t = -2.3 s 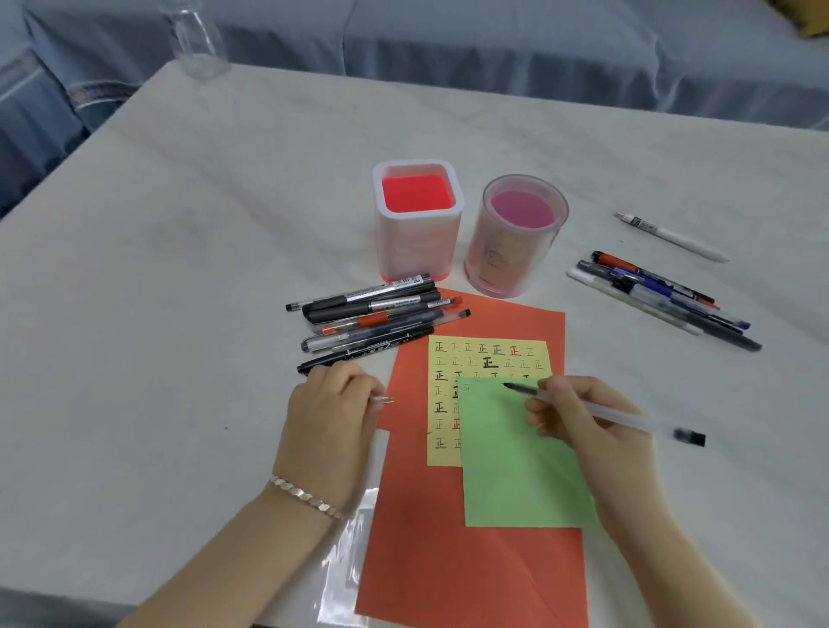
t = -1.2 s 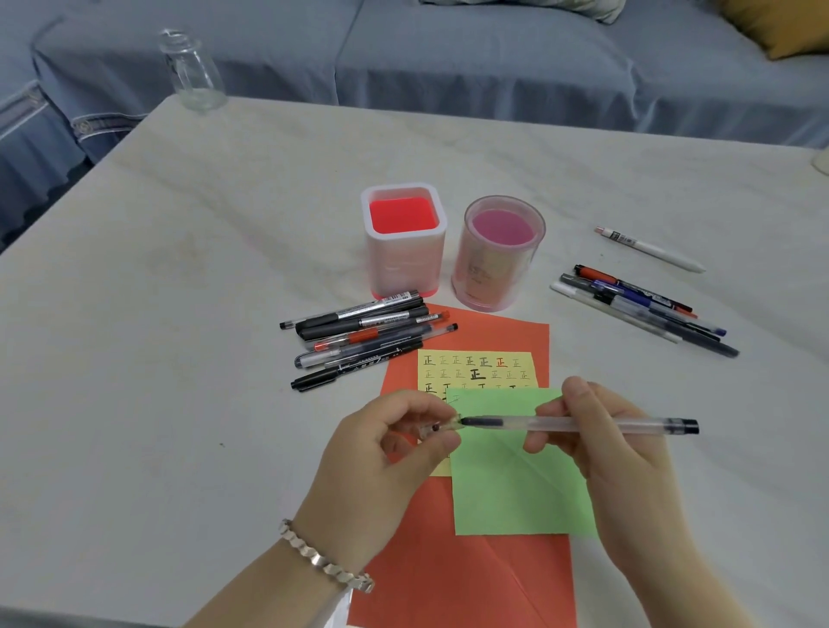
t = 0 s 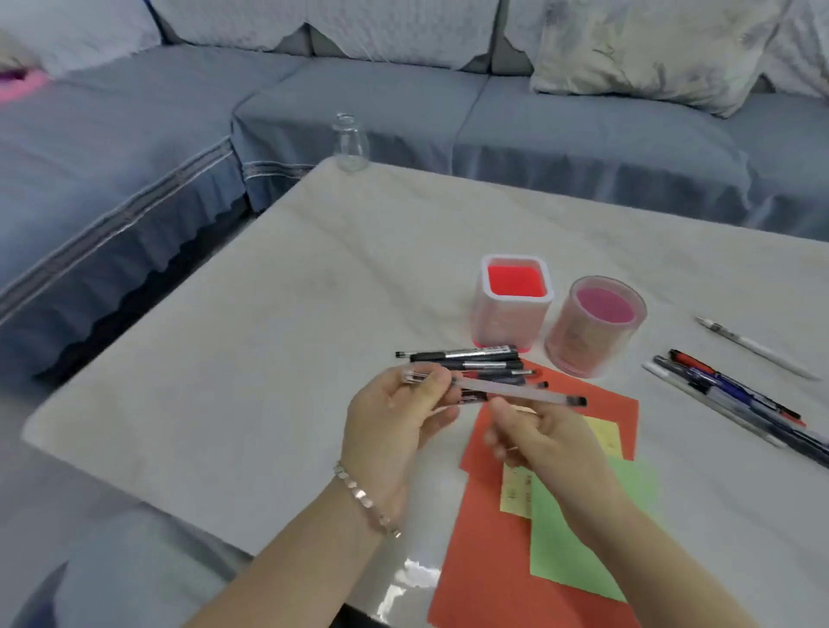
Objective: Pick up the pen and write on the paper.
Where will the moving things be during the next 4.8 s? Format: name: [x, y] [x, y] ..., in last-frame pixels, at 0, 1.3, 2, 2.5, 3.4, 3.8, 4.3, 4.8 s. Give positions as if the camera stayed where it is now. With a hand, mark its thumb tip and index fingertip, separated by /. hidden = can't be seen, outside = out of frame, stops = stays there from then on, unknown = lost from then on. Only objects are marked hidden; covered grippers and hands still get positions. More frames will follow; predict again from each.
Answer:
white gel pen: [715, 407] [715, 407] [713, 402] [716, 413] [733, 460] [757, 515] [720, 487] [635, 455]
white pen cap: [657, 370] [657, 370] [657, 370] [659, 381] [639, 485] [491, 436] [462, 429] [462, 429]
left hand: [450, 371]/[454, 371] [378, 415]/[391, 399] [553, 456]/[562, 447] [558, 450]/[575, 425] [654, 500]/[633, 519] [480, 446]/[491, 436] [538, 512]/[551, 486] [542, 512]/[555, 482]
right hand: [485, 401]/[482, 418] [433, 443]/[430, 457] [739, 426]/[723, 418] [745, 433]/[742, 437] [627, 425]/[645, 476] [677, 457]/[671, 493] [637, 425]/[629, 455] [578, 425]/[590, 460]

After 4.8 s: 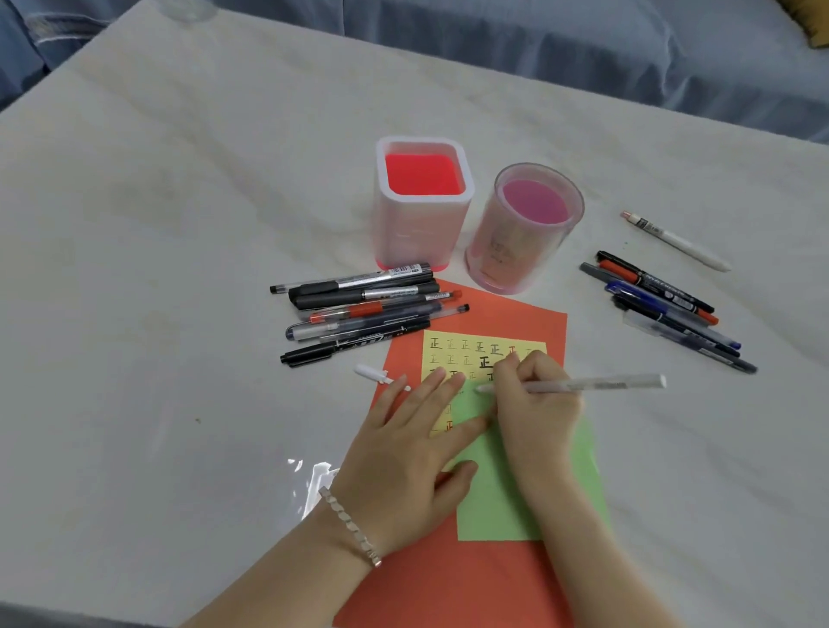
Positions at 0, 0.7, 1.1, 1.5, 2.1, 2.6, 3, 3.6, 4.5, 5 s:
white gel pen: [571, 385] [563, 385] [590, 377] [580, 412] [604, 409] [665, 459] [695, 455] [783, 502] outside outside
white pen cap: [373, 374] [373, 374] [373, 374] [373, 374] [373, 374] [387, 380] [404, 384] [461, 416] [537, 412] outside
left hand: [469, 461]/[483, 421] [470, 461]/[481, 426] [470, 461]/[482, 426] [464, 461]/[483, 438] [465, 461]/[483, 439] [386, 389]/[392, 353] [420, 391]/[424, 382] [512, 448]/[498, 417] [593, 411]/[608, 446] [6, 334]/outside
right hand: [506, 354]/[522, 397] [500, 358]/[517, 396] [516, 335]/[520, 368] [507, 399]/[493, 391] [528, 400]/[532, 413] [545, 410]/[554, 420] [610, 384]/[557, 400] [690, 384]/[571, 423] [652, 387]/[616, 429] [208, 368]/[198, 373]

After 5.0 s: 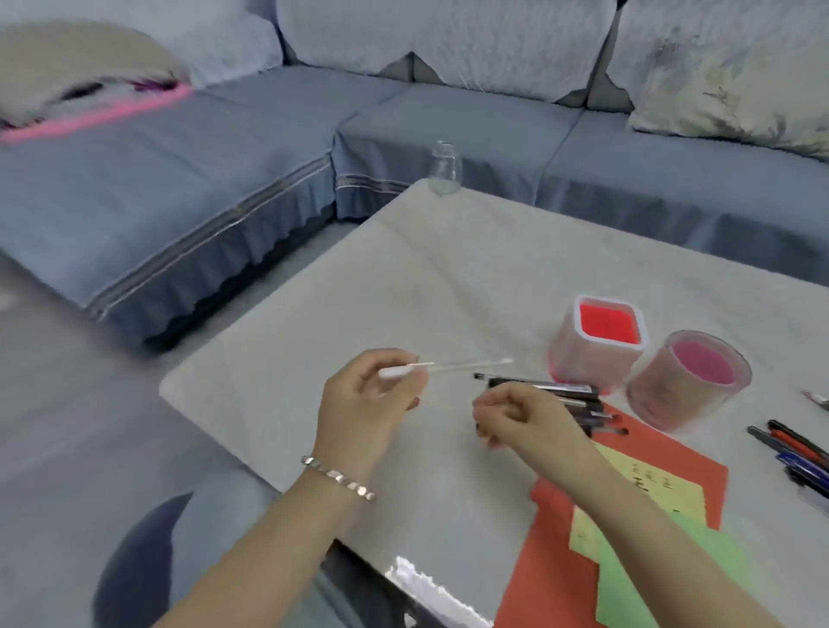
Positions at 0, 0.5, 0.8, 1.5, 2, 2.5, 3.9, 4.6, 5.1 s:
white gel pen: [451, 366] [74, 490] hidden hidden hidden hidden hidden hidden hidden
white pen cap: [395, 372] [65, 477] hidden hidden hidden hidden hidden hidden hidden
dark gray gel pen: outside outside outside outside outside [796, 522] [803, 583] [708, 519] [705, 523]
frosted translucent pen cap: hidden hidden hidden hidden [817, 506] [733, 495] hidden [532, 456] [532, 456]
left hand: [422, 368]/[422, 362] [64, 482]/[72, 470] [112, 491]/[111, 477] [595, 467]/[604, 458] [640, 479]/[652, 475] [745, 517]/[746, 469] [561, 469]/[565, 459] [613, 553]/[624, 530] [614, 554]/[624, 533]
right hand: [470, 411]/[470, 412] [228, 428]/[229, 442] [264, 436]/[263, 447] [653, 507]/[642, 515] outside [766, 490]/[751, 481] [748, 525]/[725, 531] [669, 479]/[678, 516] [660, 478]/[665, 517]

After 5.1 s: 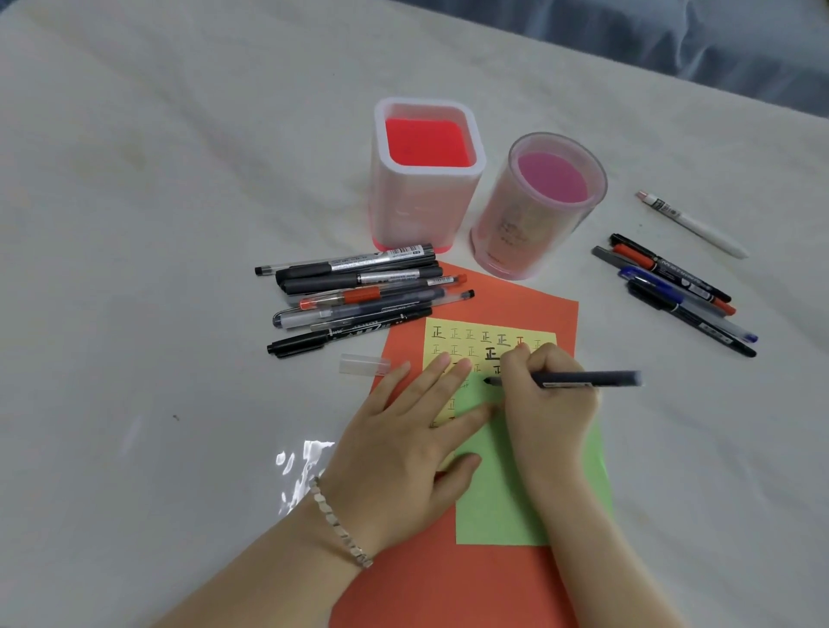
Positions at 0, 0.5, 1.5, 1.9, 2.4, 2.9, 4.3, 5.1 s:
dark gray gel pen: [563, 379] [569, 380] [563, 380] [564, 380] [588, 385] [678, 427] outside [373, 300]
frosted translucent pen cap: [363, 365] [363, 365] [363, 365] [363, 365] [363, 365] hidden [693, 483] hidden
black marker with white label: [693, 321] [693, 321] [693, 321] [693, 321] [693, 321] [693, 321] [693, 321] [666, 336]
black marker cap: [648, 295] [648, 295] [648, 295] [648, 295] [648, 295] [648, 295] [648, 295] [629, 313]
left hand: [473, 452]/[483, 415] [473, 450]/[483, 413] [473, 450]/[483, 413] [473, 450]/[483, 413] [472, 452]/[485, 413] [373, 370]/[375, 363] [696, 472]/[661, 474] [352, 314]/[363, 304]
right hand: [515, 343]/[524, 392] [519, 348]/[526, 392] [515, 357]/[526, 394] [514, 358]/[525, 394] [534, 356]/[541, 393] [604, 366]/[614, 420] [801, 397]/[736, 474] [658, 332]/[655, 326]

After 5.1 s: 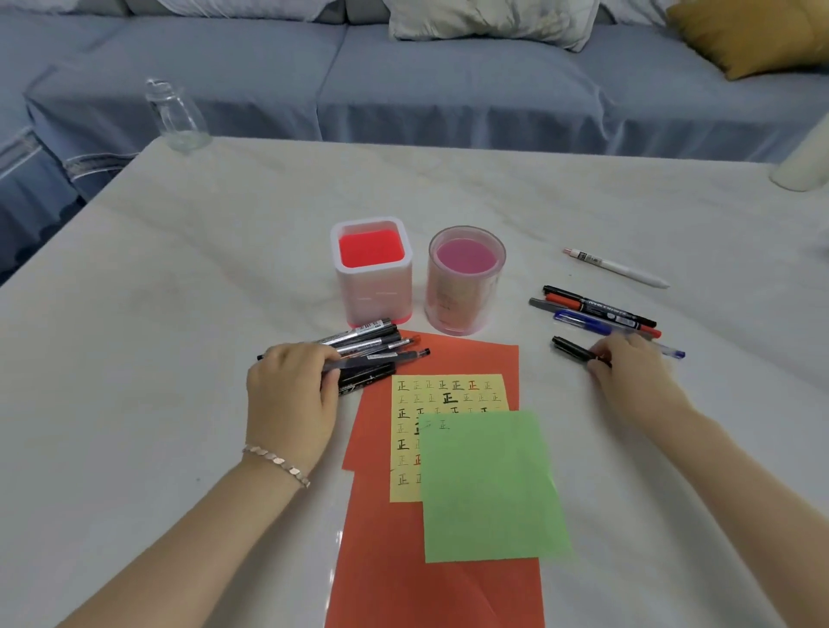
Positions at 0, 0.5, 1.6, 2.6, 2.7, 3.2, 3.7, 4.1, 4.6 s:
dark gray gel pen: [339, 366] [365, 394] stops
black marker with white label: [602, 363] [502, 382] [546, 428] [548, 400] [532, 400] [526, 410] [523, 410] [524, 410] [530, 410]
black marker cap: [570, 348] [458, 369] [467, 457] [347, 420] stops
left hand: [329, 381]/[334, 371] [349, 425]/[343, 407] [505, 466]/[495, 446] [452, 485]/[463, 448] stops
right hand: [594, 360]/[594, 355] [482, 373]/[471, 355] [497, 394]/[520, 434] [490, 362]/[501, 411] [482, 366]/[494, 413] [482, 384]/[492, 422] [480, 387]/[490, 423] stops

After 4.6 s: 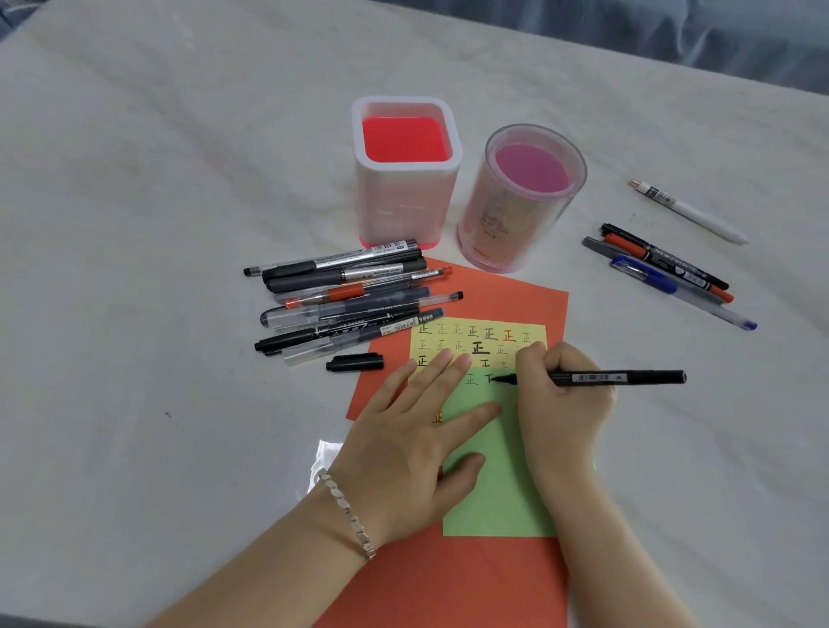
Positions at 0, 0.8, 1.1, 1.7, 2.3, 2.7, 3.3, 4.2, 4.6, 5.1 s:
black marker with white label: [589, 378] [578, 377] [590, 376] [696, 417] [796, 465] [730, 461] [680, 410] [378, 347] [386, 376] [386, 376]
black marker cap: [355, 363] [355, 363] [355, 363] [357, 362] [469, 399] [501, 416] [548, 386] [400, 387] [326, 388] [326, 388]
blue capped gel pen: [683, 293] [683, 293] [683, 293] [683, 293] [683, 293] [683, 293] [683, 293] [665, 324] [606, 356] [633, 393]
left hand: [478, 452]/[491, 407] [478, 449]/[490, 407] [479, 451]/[492, 408] [352, 379]/[357, 355] [478, 406]/[490, 398] [515, 423]/[538, 422] [579, 387]/[585, 394] [350, 380]/[346, 346] [558, 376]/[531, 311] [570, 410]/[593, 397]
right hand: [529, 348]/[540, 390] [520, 349]/[532, 392] [531, 354]/[543, 391] [590, 351]/[595, 401] [702, 363]/[597, 403] [618, 352]/[591, 421] [565, 395]/[590, 385] [642, 309]/[641, 303] [570, 354]/[557, 342] [657, 336]/[617, 378]

